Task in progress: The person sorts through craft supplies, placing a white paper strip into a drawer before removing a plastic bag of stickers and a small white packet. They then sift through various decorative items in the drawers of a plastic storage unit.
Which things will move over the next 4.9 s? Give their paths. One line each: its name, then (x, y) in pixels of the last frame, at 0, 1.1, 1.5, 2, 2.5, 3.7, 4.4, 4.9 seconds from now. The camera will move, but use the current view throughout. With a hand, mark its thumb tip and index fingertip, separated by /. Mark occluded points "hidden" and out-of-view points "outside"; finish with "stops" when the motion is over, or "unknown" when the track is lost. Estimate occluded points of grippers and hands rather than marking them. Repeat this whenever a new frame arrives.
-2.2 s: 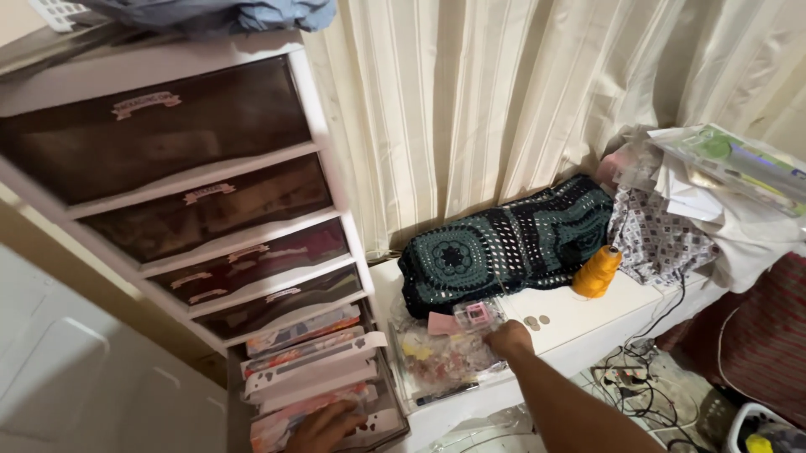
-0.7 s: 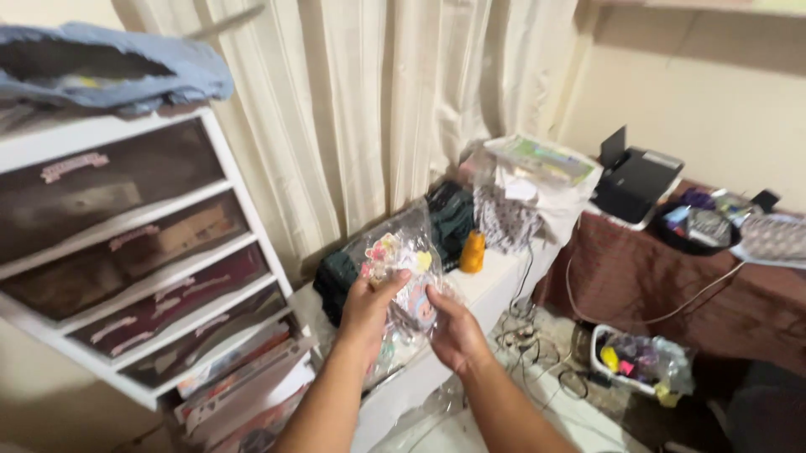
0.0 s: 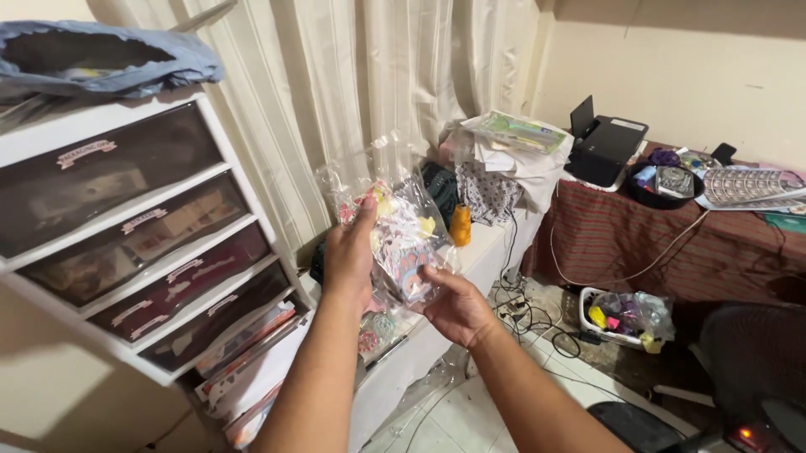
clear plastic bag of stickers: (390, 229) (403, 217) (363, 207) (379, 199) (386, 211) (376, 230) (372, 226) (374, 220)
left hand: (370, 201)/(387, 213) (436, 240)/(391, 209) (375, 227)/(372, 208) (401, 233)/(380, 203) (391, 225)/(381, 210) (368, 235)/(369, 227) (372, 255)/(367, 243) (380, 266)/(366, 242)
right hand: (428, 266)/(414, 252) (407, 268)/(413, 233) (402, 262)/(414, 218) (414, 255)/(411, 237) (411, 258)/(411, 241) (390, 282)/(385, 260) (393, 282)/(384, 264) (397, 277)/(390, 262)

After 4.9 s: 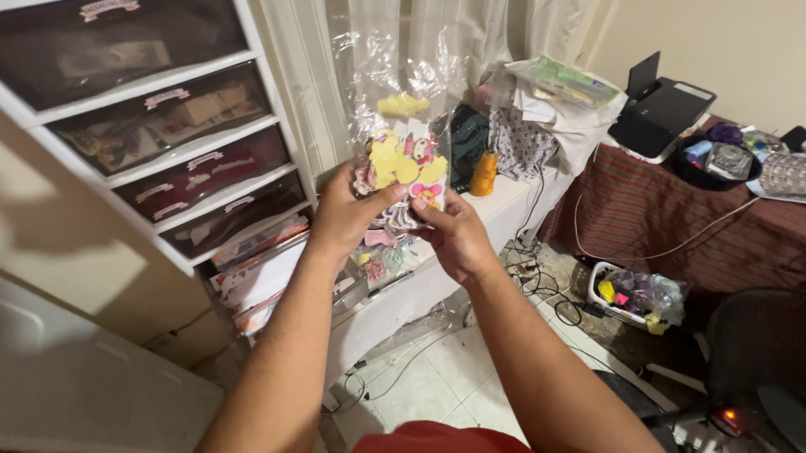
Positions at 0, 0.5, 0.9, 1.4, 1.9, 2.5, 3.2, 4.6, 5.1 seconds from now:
clear plastic bag of stickers: (402, 141) (408, 140) (407, 139) (400, 140) (398, 140) (392, 146) (366, 150) (218, 257) (216, 297)
left hand: (401, 188)/(390, 163) (400, 190)/(393, 167) (398, 189)/(392, 167) (389, 186)/(383, 167) (387, 186)/(382, 168) (382, 192)/(377, 171) (368, 173)/(360, 155) (208, 266)/(220, 263) (216, 307)/(224, 298)
right hand: (417, 204)/(411, 189) (421, 203)/(415, 189) (423, 199)/(415, 187) (419, 199)/(411, 184) (417, 200)/(408, 186) (411, 206)/(402, 193) (415, 197)/(406, 184) (301, 253)/(302, 224) (283, 300)/(277, 274)

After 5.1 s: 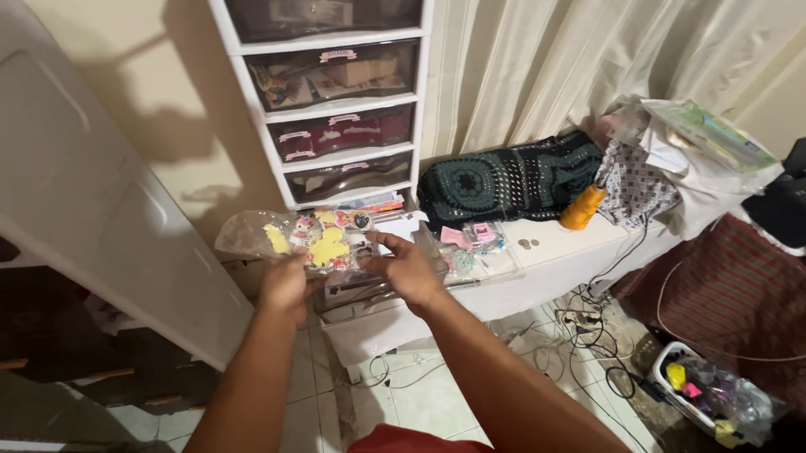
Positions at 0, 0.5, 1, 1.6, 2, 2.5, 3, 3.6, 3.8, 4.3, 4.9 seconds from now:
clear plastic bag of stickers: (309, 239) (312, 240) (325, 237) (342, 232) (346, 232) (349, 230) (349, 231) (347, 219) (391, 186) (464, 200) (484, 204)
left hand: (305, 248)/(311, 243) (312, 255)/(311, 243) (326, 252)/(327, 248) (338, 248)/(339, 239) (341, 247)/(345, 240) (343, 246)/(345, 239) (344, 247)/(344, 242) (342, 224)/(346, 218) (386, 216)/(372, 186) (420, 233)/(426, 222) (452, 245)/(454, 228)
right hand: (366, 263)/(365, 238) (366, 260)/(368, 236) (384, 256)/(385, 229) (400, 253)/(399, 229) (405, 255)/(405, 230) (409, 255)/(409, 230) (411, 255)/(411, 231) (386, 276)/(410, 214) (418, 238)/(429, 204) (455, 238)/(451, 226) (475, 241)/(470, 229)

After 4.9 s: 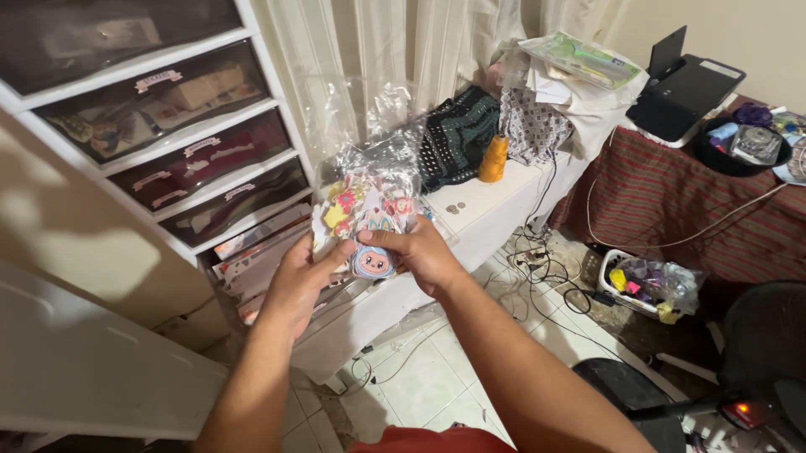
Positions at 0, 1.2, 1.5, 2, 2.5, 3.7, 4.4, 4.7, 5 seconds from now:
clear plastic bag of stickers: (365, 195) (398, 193) (400, 194) (408, 195) (403, 199) (398, 200) (406, 204) (411, 199) (420, 210)
smoky plastic drawer filled with paper packs: (262, 267) (262, 267) (262, 267) (262, 267) (266, 276) (257, 241) (264, 235) (248, 235) (248, 235)
left hand: (346, 246)/(348, 227) (269, 270)/(267, 248) (272, 261)/(257, 238) (319, 308)/(302, 260) (314, 336)/(301, 280) (261, 260)/(254, 240) (251, 238)/(243, 247) (242, 261)/(265, 278) (234, 261)/(269, 259)
right hand: (365, 235)/(364, 223) (395, 224)/(394, 215) (399, 225)/(396, 216) (404, 223)/(403, 212) (402, 227)/(402, 216) (396, 231)/(396, 220) (402, 233)/(406, 220) (405, 235)/(408, 222) (417, 243)/(421, 229)

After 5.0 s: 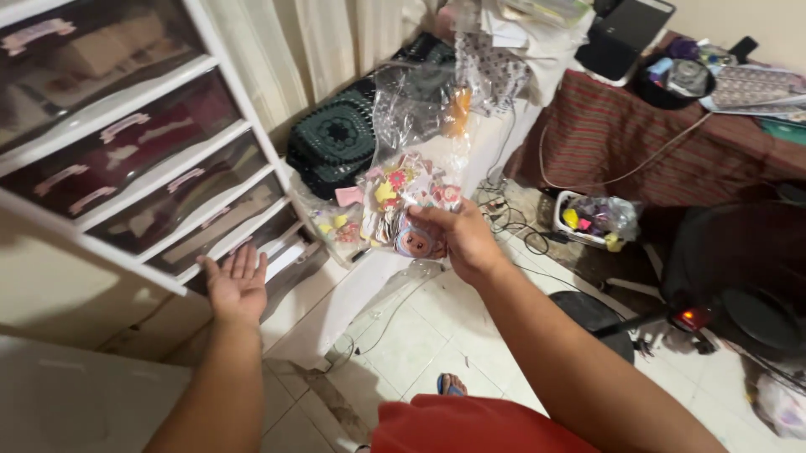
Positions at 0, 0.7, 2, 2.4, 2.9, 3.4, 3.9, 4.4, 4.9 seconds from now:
clear plastic bag of stickers: (416, 174) (419, 172) (429, 182) (419, 183) (417, 182) (414, 176) (412, 173) (401, 175) (369, 165)
empty translucent plastic drawer: (280, 267) (254, 266) (266, 275) (270, 275) (269, 276) (267, 274) (260, 276) (254, 272) (252, 268)
left hand: (197, 258)/(236, 249) (233, 272)/(255, 272) (277, 272)/(273, 273) (285, 290)/(288, 293) (299, 277)/(286, 260) (323, 293)/(313, 283) (295, 309)/(278, 296) (276, 282)/(259, 261) (277, 282)/(262, 265)
right hand: (417, 210)/(417, 194) (422, 209)/(422, 192) (429, 217)/(428, 203) (422, 220)/(423, 205) (422, 218)/(424, 205) (416, 214)/(417, 200) (414, 210)/(411, 197) (404, 210)/(401, 196) (374, 193)/(370, 181)

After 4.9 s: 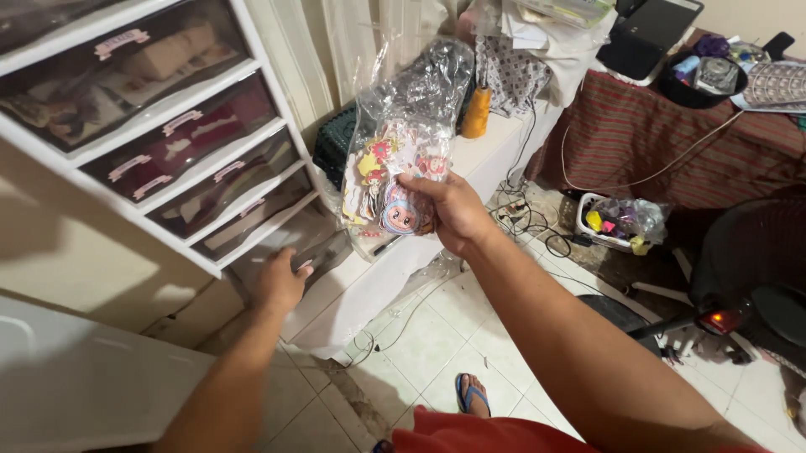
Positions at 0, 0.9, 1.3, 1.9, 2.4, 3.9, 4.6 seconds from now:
clear plastic bag of stickers: (401, 154) (371, 152) (372, 150) (372, 156) (375, 162) (342, 164) (354, 154)
empty translucent plastic drawer: (287, 254) (288, 255) (292, 255) (293, 254) (294, 255) (261, 266) (261, 266)
left hand: (309, 268)/(296, 252) (305, 265)/(292, 252) (301, 268)/(289, 265) (291, 276)/(284, 271) (289, 237)/(281, 245) (329, 219)/(333, 205) (329, 212)/(304, 193)
right hand: (405, 179)/(400, 169) (383, 176)/(378, 167) (384, 176)/(377, 168) (383, 182)/(378, 173) (388, 187)/(380, 179) (355, 197)/(346, 178) (368, 188)/(363, 178)

